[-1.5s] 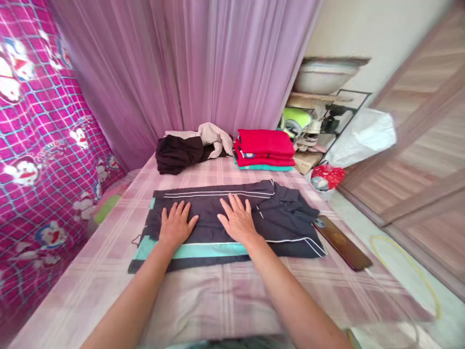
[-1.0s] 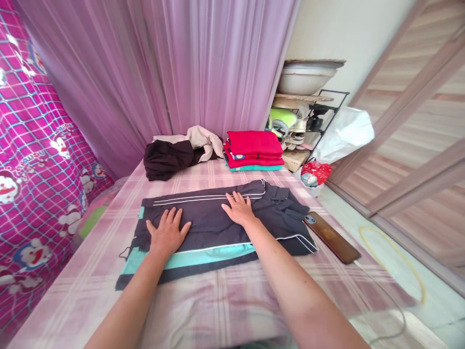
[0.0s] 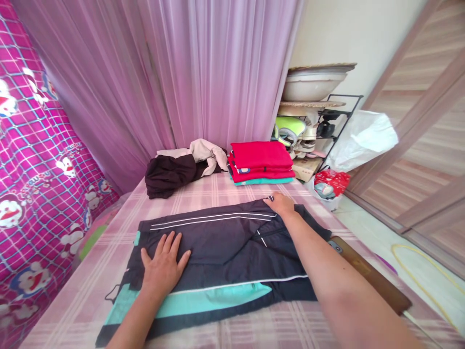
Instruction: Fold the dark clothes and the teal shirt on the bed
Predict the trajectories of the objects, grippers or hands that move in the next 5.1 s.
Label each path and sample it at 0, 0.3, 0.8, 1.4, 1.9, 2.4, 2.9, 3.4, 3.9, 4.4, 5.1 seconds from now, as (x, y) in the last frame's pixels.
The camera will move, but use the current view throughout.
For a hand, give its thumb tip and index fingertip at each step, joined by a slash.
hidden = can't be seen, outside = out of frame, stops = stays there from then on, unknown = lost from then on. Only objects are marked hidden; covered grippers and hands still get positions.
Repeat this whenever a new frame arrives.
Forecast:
left hand: (183, 250)/(180, 234) (184, 251)/(180, 234) (186, 251)/(181, 235) (161, 219)/(159, 219) (154, 219)/(151, 219) (180, 234)/(180, 220) (182, 238)/(179, 222) stops
right hand: (264, 197)/(270, 197) (267, 197)/(271, 195) (238, 219)/(236, 211) (238, 219)/(237, 210) (237, 219)/(241, 207) (237, 219)/(241, 207) (248, 206)/(253, 200) (275, 199)/(275, 200) (270, 200)/(273, 203) (265, 198)/(263, 190) (257, 214)/(258, 203)

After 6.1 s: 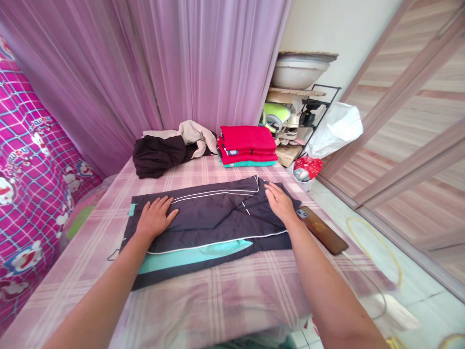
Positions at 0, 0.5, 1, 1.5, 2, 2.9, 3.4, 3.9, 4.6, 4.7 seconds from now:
dark gray jacket with teal panels: (214, 225) (212, 225) (216, 224) (218, 223) (216, 226) (220, 226) (219, 225) (222, 222) (242, 217) (245, 217)
left hand: (176, 211)/(172, 199) (175, 211)/(171, 199) (176, 211)/(172, 198) (153, 223)/(151, 212) (156, 224)/(153, 212) (141, 225)/(131, 229) (141, 225)/(130, 232) unknown
right hand: (268, 190)/(263, 186) (281, 199)/(277, 199) (278, 202)/(274, 201) (276, 202)/(273, 200) (212, 217)/(211, 205) (213, 218)/(211, 209) (214, 218)/(211, 210) (244, 202)/(238, 198) (258, 201)/(251, 198) (258, 201)/(251, 198)

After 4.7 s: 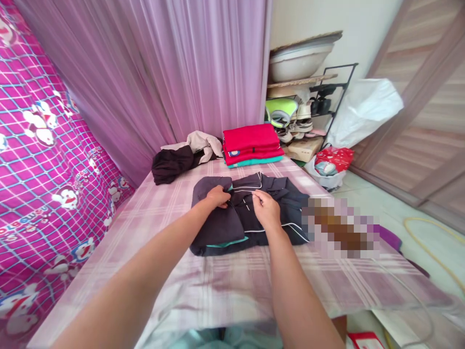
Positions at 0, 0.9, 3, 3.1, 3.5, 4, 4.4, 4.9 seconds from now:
dark gray jacket with teal panels: (244, 213) (241, 216) (211, 207) stops
left hand: (229, 199)/(226, 193) (209, 197)/(209, 194) unknown
right hand: (254, 196)/(249, 194) (217, 230)/(214, 217) (243, 212)/(240, 207) (247, 211)/(244, 212) (244, 199)/(243, 197) (229, 203)/(231, 190) (218, 219)/(214, 208) (244, 209)/(240, 206)

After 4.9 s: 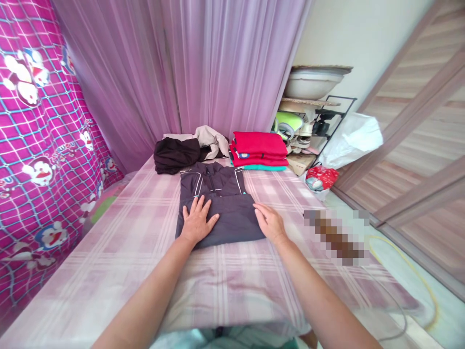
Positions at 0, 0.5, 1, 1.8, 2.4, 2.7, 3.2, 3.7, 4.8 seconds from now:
left hand: (217, 215)/(211, 202) (195, 246)/(201, 226) (193, 253)/(193, 233) (194, 252)/(192, 233) (202, 215)/(198, 200) (184, 225)/(187, 212) (172, 226)/(174, 217) (178, 213)/(180, 207) (199, 222)/(196, 207)
right hand: (256, 211)/(250, 208) (265, 231)/(262, 220) (263, 243)/(260, 222) (269, 234)/(265, 224) (228, 216)/(228, 203) (244, 233)/(239, 218) (254, 224)/(250, 211) (250, 210)/(247, 203) (233, 221)/(232, 208)

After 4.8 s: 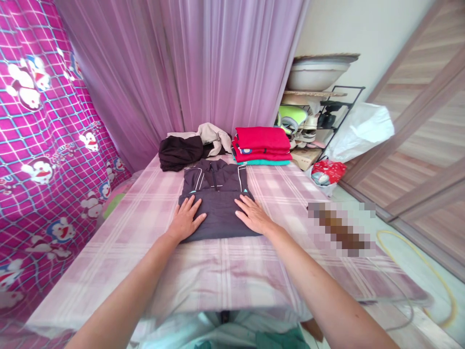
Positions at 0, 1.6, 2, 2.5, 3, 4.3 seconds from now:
right hand: (236, 214)/(234, 202) (241, 179)/(242, 174) (241, 186)/(241, 183) (215, 185)/(215, 179) (232, 192)/(235, 185) (243, 183)/(247, 174)

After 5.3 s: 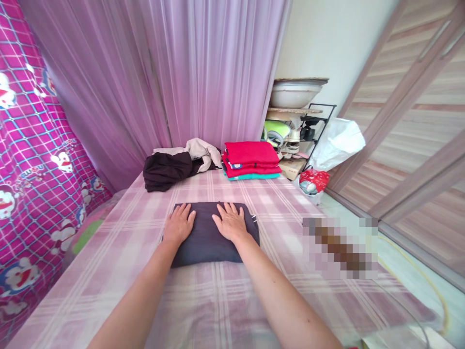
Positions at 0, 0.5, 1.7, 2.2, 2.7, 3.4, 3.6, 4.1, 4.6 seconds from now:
dark gray jacket with teal panels: (211, 233) (209, 230) (211, 221) (226, 180) (251, 148) stops
crumpled black garment: (167, 170) (167, 170) (167, 170) (167, 170) (167, 170) (167, 170) (167, 170) (169, 167) (174, 186)
left hand: (193, 213)/(189, 205) (176, 226)/(173, 215) (179, 227)/(174, 222) (199, 180)/(195, 176) (229, 158)/(225, 154) (193, 195)/(192, 189) (175, 184)/(168, 172) (167, 177)/(167, 178) (177, 203)/(177, 204)
right hand: (214, 215)/(217, 206) (230, 227)/(233, 215) (246, 225)/(244, 217) (260, 181)/(259, 176) (271, 158)/(277, 150) (251, 192)/(249, 190) (251, 193)/(249, 190) (251, 193)/(249, 190) (247, 200)/(244, 198)

